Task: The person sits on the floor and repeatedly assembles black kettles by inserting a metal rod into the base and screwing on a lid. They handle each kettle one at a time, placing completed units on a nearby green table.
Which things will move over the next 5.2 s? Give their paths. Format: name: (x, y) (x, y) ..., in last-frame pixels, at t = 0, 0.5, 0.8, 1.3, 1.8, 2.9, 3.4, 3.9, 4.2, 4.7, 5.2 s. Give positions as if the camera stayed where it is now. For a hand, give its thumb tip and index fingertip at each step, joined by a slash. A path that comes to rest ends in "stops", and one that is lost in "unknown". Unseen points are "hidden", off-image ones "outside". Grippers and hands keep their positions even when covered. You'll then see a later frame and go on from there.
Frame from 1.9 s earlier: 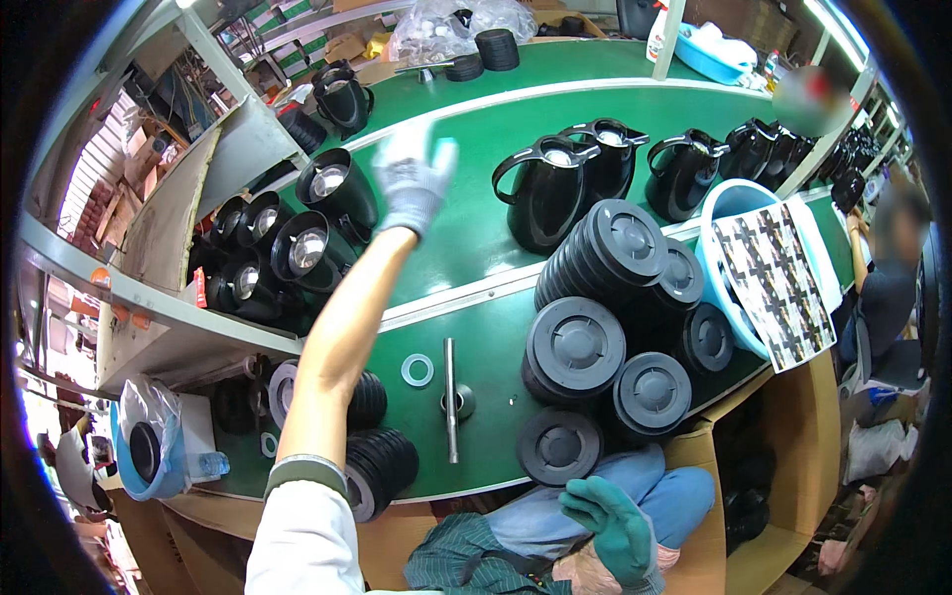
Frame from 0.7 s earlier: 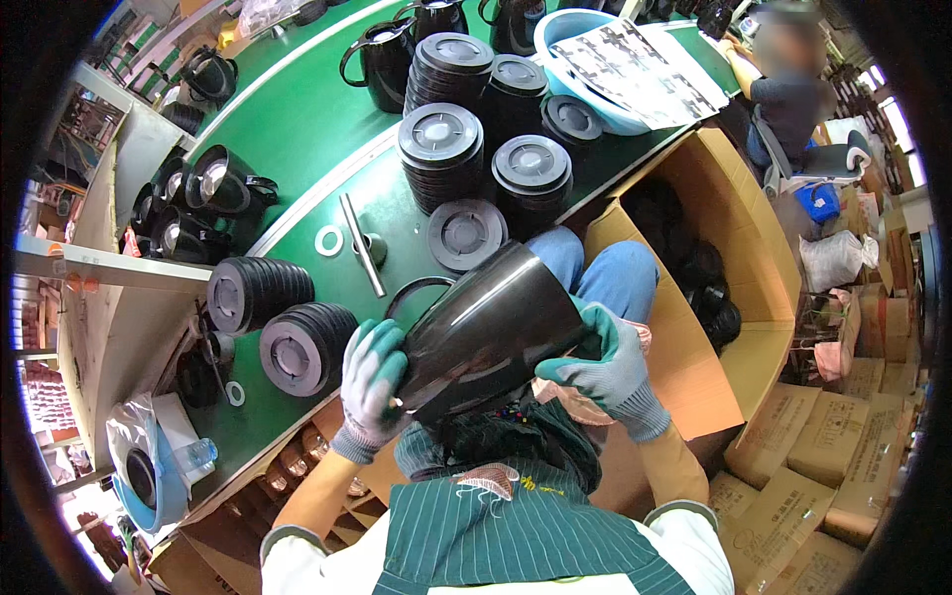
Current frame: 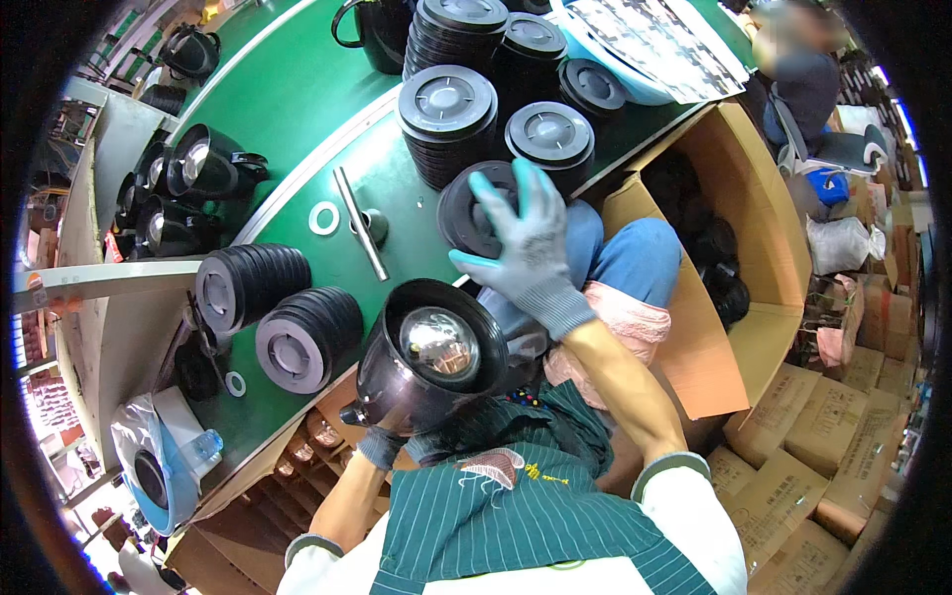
black kettle: (428, 354) (458, 367) (477, 334) (508, 331) (505, 338) (656, 380) (590, 379) (580, 387) stops
round black base cap: (479, 208) (549, 372) (605, 342) (647, 357) (630, 357) (680, 338) (606, 338) (581, 358) stops
metal T-handle wrench: (363, 225) (363, 225) (363, 225) (363, 225) (363, 225) (363, 225) (376, 216) (589, 306) (584, 298) (607, 345) (603, 344)
left hand: (436, 382)/(435, 353) (467, 378)/(484, 341) (419, 329)/(426, 299) (445, 283)/(447, 256) (441, 303)/(451, 277) (448, 303)/(458, 255) (402, 236)/(369, 201) (575, 340)/(582, 272) (593, 350)/(584, 278) (598, 293)/(612, 271) (649, 277)/(634, 288)
right hand: (463, 262)/(482, 178) (543, 450)/(543, 337) (588, 412)/(605, 281) (616, 418)/(675, 287) (621, 404)/(628, 266) (665, 357)/(665, 298) (678, 317)/(644, 267) (659, 273)/(614, 240) (592, 243)/(566, 230) (661, 415)/(641, 418) (546, 477)/(547, 454)

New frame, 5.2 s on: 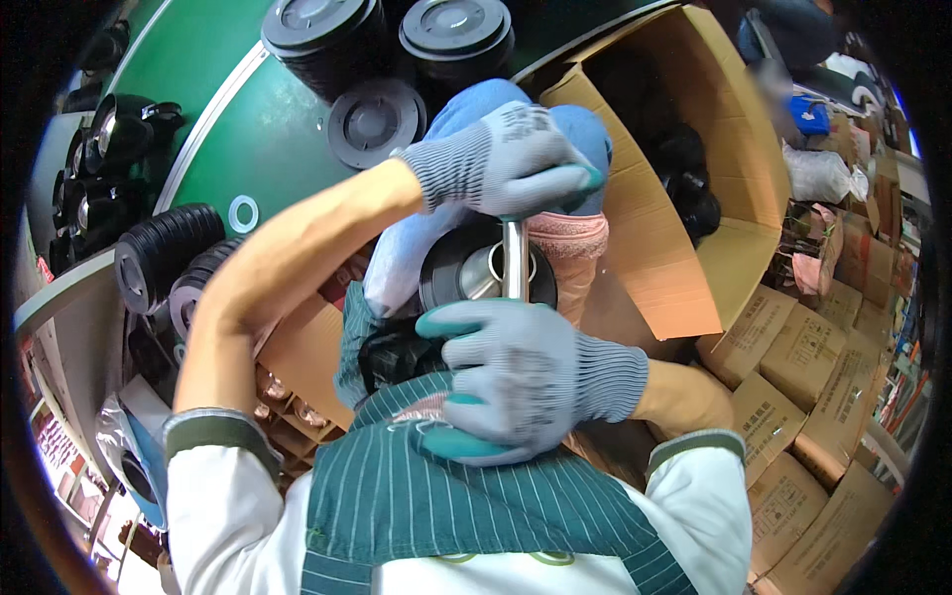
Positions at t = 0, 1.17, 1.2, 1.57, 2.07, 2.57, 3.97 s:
black kettle: (469, 290) (365, 168) (335, 153) hidden outside stops
black kettle: (128, 129) (128, 129) (128, 129) (128, 129) (128, 129) (131, 105) (349, 287)
round black base cap: (485, 272) (526, 96) (499, 70) hidden hidden hidden hidden
metal T-handle wrench: (512, 268) (249, 153) stops
left hand: (578, 176)/(564, 191) (332, 291)/(259, 245) (309, 284)/(225, 238) unknown
right hand: (463, 435)/(462, 407) (564, 125)/(480, 95) (537, 119)/(462, 88) (535, 152)/(471, 137) (536, 209)/(503, 197) (375, 253)/(353, 184) (360, 174)/(373, 93)

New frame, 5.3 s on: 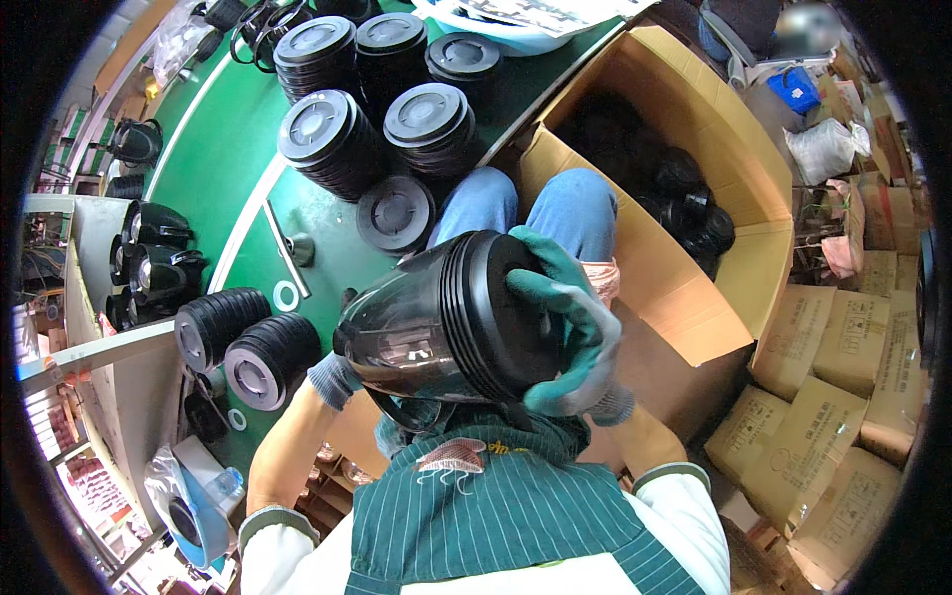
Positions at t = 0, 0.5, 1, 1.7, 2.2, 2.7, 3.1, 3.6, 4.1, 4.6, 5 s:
black kettle: (414, 327) (424, 329) (392, 309) (440, 306) (419, 300) (412, 304) (433, 318) (425, 355) (375, 335) (207, 130) (251, 72)
round black base cap: (506, 317) (497, 315) (477, 302) (538, 290) (533, 279) (544, 305) (568, 312) (529, 422) (542, 351) hidden hidden
left hand: (353, 286)/(423, 292) (361, 307)/(399, 299) (335, 292)/(343, 270) (351, 292)/(351, 257) (347, 284)/(343, 255) (345, 276)/(344, 249) (361, 288)/(370, 259) (326, 308)/(391, 290) (278, 444)/(223, 301) (205, 117)/(173, 90) (217, 74)/(188, 79)
right hand: (517, 410)/(514, 277) (509, 403)/(511, 265) (495, 387)/(505, 234) (525, 329)/(530, 259) (549, 286)/(515, 206) (523, 363)/(547, 197) (546, 356)/(567, 228) (492, 473)/(469, 397) (473, 368)/(488, 218) (480, 265)/(473, 224) (470, 226)/(468, 207)

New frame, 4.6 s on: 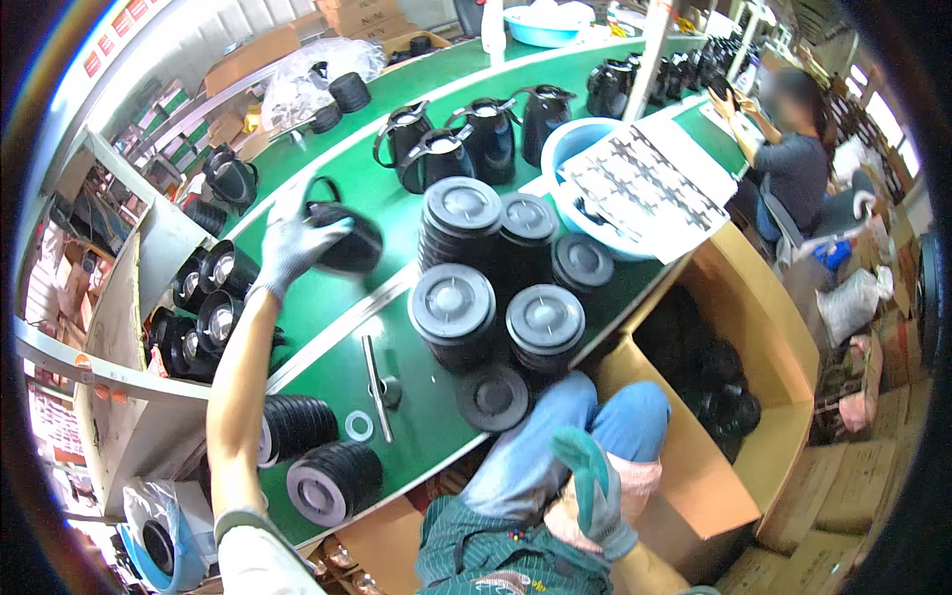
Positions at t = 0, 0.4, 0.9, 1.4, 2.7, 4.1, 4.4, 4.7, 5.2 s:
black kettle: (339, 238) (395, 185) stops
black kettle: (231, 269) (231, 269) (269, 245) (438, 488) (411, 481) (494, 506) (481, 519) (471, 519) (502, 503)
round black base cap: (492, 397) (492, 397) (492, 397) hidden (511, 420) (595, 505) (555, 554) (536, 560) (604, 522)
left hand: (342, 225)/(315, 173) (351, 168)/(319, 154) (251, 277)/(249, 257) (367, 505)/(379, 479) (397, 479)/(397, 448) (461, 485)/(461, 454) (468, 512)/(487, 489) (481, 519)/(501, 497) (472, 481)/(482, 456)
right hand: (582, 476)/(574, 434) (574, 438)/(567, 411) (513, 474)/(506, 430) (498, 527)/(487, 502) (489, 472)/(515, 399) (568, 547)/(607, 434) outside/(526, 547) outside/(509, 557) (558, 576)/(597, 488)

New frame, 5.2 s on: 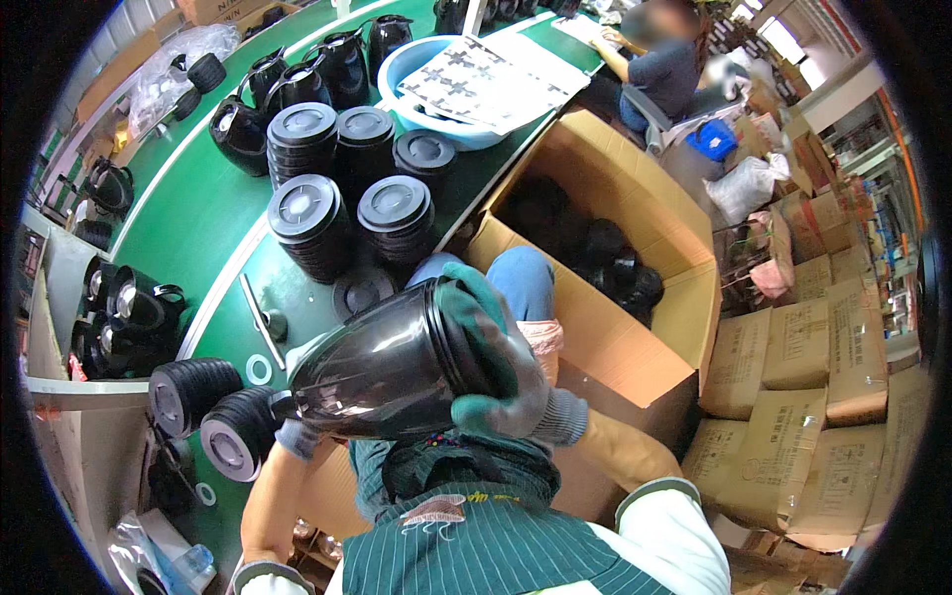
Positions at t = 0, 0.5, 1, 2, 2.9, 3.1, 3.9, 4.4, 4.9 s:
black kettle: (376, 372) (392, 341) (419, 321) (419, 326) (352, 348) (343, 368) (483, 375) (497, 374) (499, 372)
round black base cap: (469, 342) (518, 284) (521, 258) (516, 287) (418, 306) (359, 341) (498, 351) (499, 335) (502, 346)
metal T-handle wrench: (266, 323) (266, 323) (266, 323) (266, 323) (266, 323) (266, 323) (267, 313) (303, 275) (484, 314)
left hand: (358, 376)/(360, 350) (348, 367)/(356, 350) (324, 337)/(310, 311) (316, 331)/(317, 304) (340, 355)/(320, 318) (322, 378)/(336, 354) (304, 330)/(272, 310) (296, 308)/(281, 268) (455, 351)/(466, 291)
right hand: (447, 421)/(441, 300) (484, 406)/(469, 279) (494, 309)/(472, 229) (514, 332)/(499, 257) (469, 306)/(445, 253) (453, 420)/(416, 283) (503, 385)/(505, 305) (499, 357)/(495, 294) (564, 282)/(516, 258)

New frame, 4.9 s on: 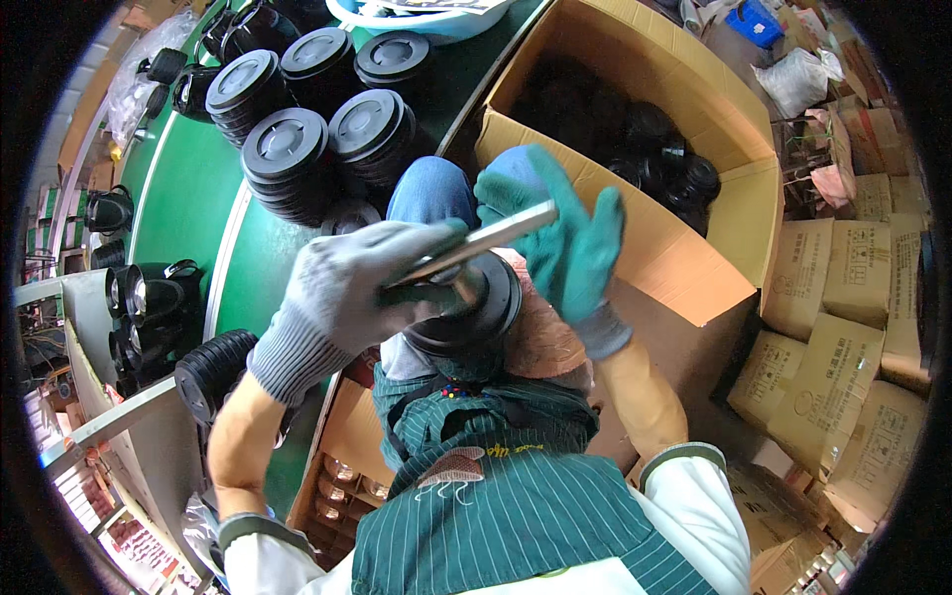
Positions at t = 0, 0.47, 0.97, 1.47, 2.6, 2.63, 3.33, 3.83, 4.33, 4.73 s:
black kettle: (464, 350) (464, 350) (464, 350) (464, 350) (447, 359) (445, 361) (240, 299) (174, 146) (165, 134) (165, 134)
black kettle: (158, 292) (158, 292) (158, 292) (158, 292) (158, 292) (158, 292) (158, 292) (158, 292) (163, 274) (147, 272)
round black base cap: (467, 305) (467, 305) (467, 305) (467, 305) (452, 316) (451, 318) (299, 183) hidden hidden hidden
metal T-handle wrench: (454, 260) (421, 287) (436, 291) (422, 311) (284, 318) (283, 310) (228, 270) stops
left hand: (433, 306)/(437, 225) (519, 349)/(432, 296) (520, 329)/(447, 242) (408, 260)/(419, 227) (306, 338)/(313, 333) (302, 330)/(310, 327) (300, 377)/(213, 350) (193, 138)/(172, 131) (173, 280)/(146, 272) (159, 314)/(147, 298)
right hand: (583, 192)/(518, 163) (388, 195)/(339, 216) (398, 208)/(370, 212) (545, 330)/(531, 353) (473, 395)/(480, 293) (472, 393)/(477, 297) (356, 203)/(327, 205) (397, 256)/(368, 262) (397, 267)/(376, 270) (276, 351)/(236, 297)

